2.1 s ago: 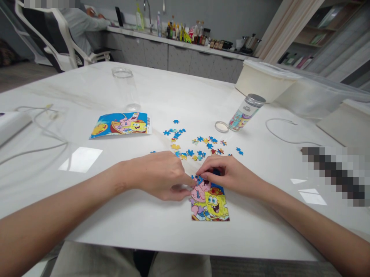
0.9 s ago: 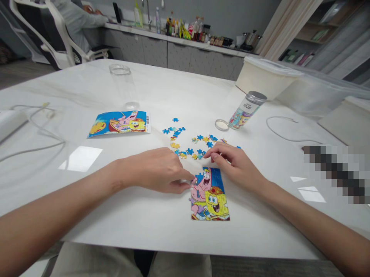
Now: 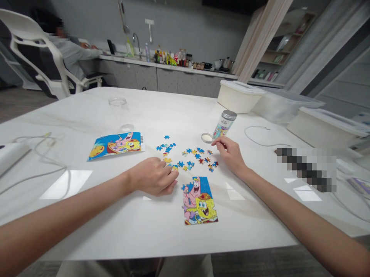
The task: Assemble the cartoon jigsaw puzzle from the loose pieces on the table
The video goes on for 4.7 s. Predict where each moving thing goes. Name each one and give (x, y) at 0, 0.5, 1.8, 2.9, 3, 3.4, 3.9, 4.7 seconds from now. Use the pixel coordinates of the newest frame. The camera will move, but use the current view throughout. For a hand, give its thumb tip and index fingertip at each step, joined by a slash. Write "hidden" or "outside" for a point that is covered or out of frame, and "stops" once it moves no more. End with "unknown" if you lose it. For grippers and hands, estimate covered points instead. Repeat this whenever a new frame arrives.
blue jigsaw puzzle piece: (159, 148) (159, 148) (159, 148) (159, 148) (159, 148) (161, 151) (177, 154) (181, 153)
left hand: (174, 179)/(166, 180) (169, 168)/(163, 170) (152, 171)/(138, 163) (157, 155)/(157, 151) (159, 155)/(158, 151) (162, 157)/(160, 156) (175, 154)/(173, 159) (178, 153)/(178, 160)
right hand: (217, 144)/(212, 147) (219, 143)/(214, 146) (201, 147)/(198, 153) (202, 148)/(197, 153) (202, 148)/(197, 153) (202, 148)/(197, 153) (180, 161)/(179, 160) (178, 157)/(182, 159)

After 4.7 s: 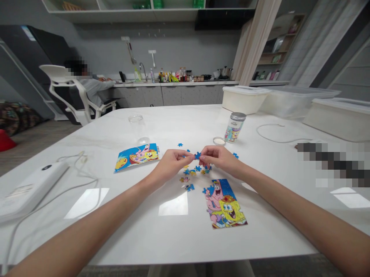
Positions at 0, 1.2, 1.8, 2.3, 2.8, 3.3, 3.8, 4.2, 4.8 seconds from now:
blue jigsaw puzzle piece: (198, 155) (197, 160) (200, 162) (200, 163) (201, 164) (201, 163) (200, 161) (198, 158) (173, 154)
left hand: (195, 156)/(195, 163) (198, 166)/(196, 168) (202, 165)/(197, 168) (202, 167)/(198, 172) (204, 171)/(200, 174) (206, 170)/(199, 172) (201, 165)/(197, 169) (200, 161)/(196, 165) (170, 155)/(172, 157)

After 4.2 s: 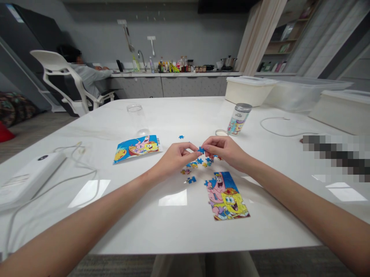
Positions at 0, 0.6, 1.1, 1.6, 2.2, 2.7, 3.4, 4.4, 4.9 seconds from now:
blue jigsaw puzzle piece: (201, 150) (174, 145) (172, 150) (176, 150) stops
left hand: (202, 154)/(198, 158) (171, 147)/(173, 150) (172, 151)/(167, 153) (172, 151)/(170, 152) (190, 164)/(187, 160) (189, 163)/(189, 159) stops
right hand: (201, 147)/(203, 152) (201, 147)/(204, 151) (211, 141)/(212, 143) (227, 135)/(225, 139) (218, 152)/(216, 151) (217, 151)/(214, 153) (216, 157)/(214, 158) (218, 160)/(218, 161) (218, 160)/(214, 158)

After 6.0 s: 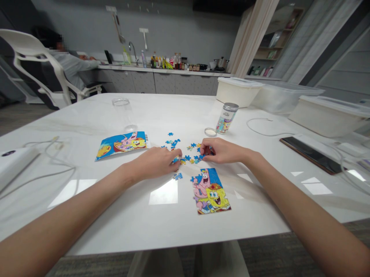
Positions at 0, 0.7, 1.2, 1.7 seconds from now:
right hand: (204, 159)/(203, 155) (205, 157)/(203, 155) (249, 122)/(247, 123) (302, 155)/(313, 152)

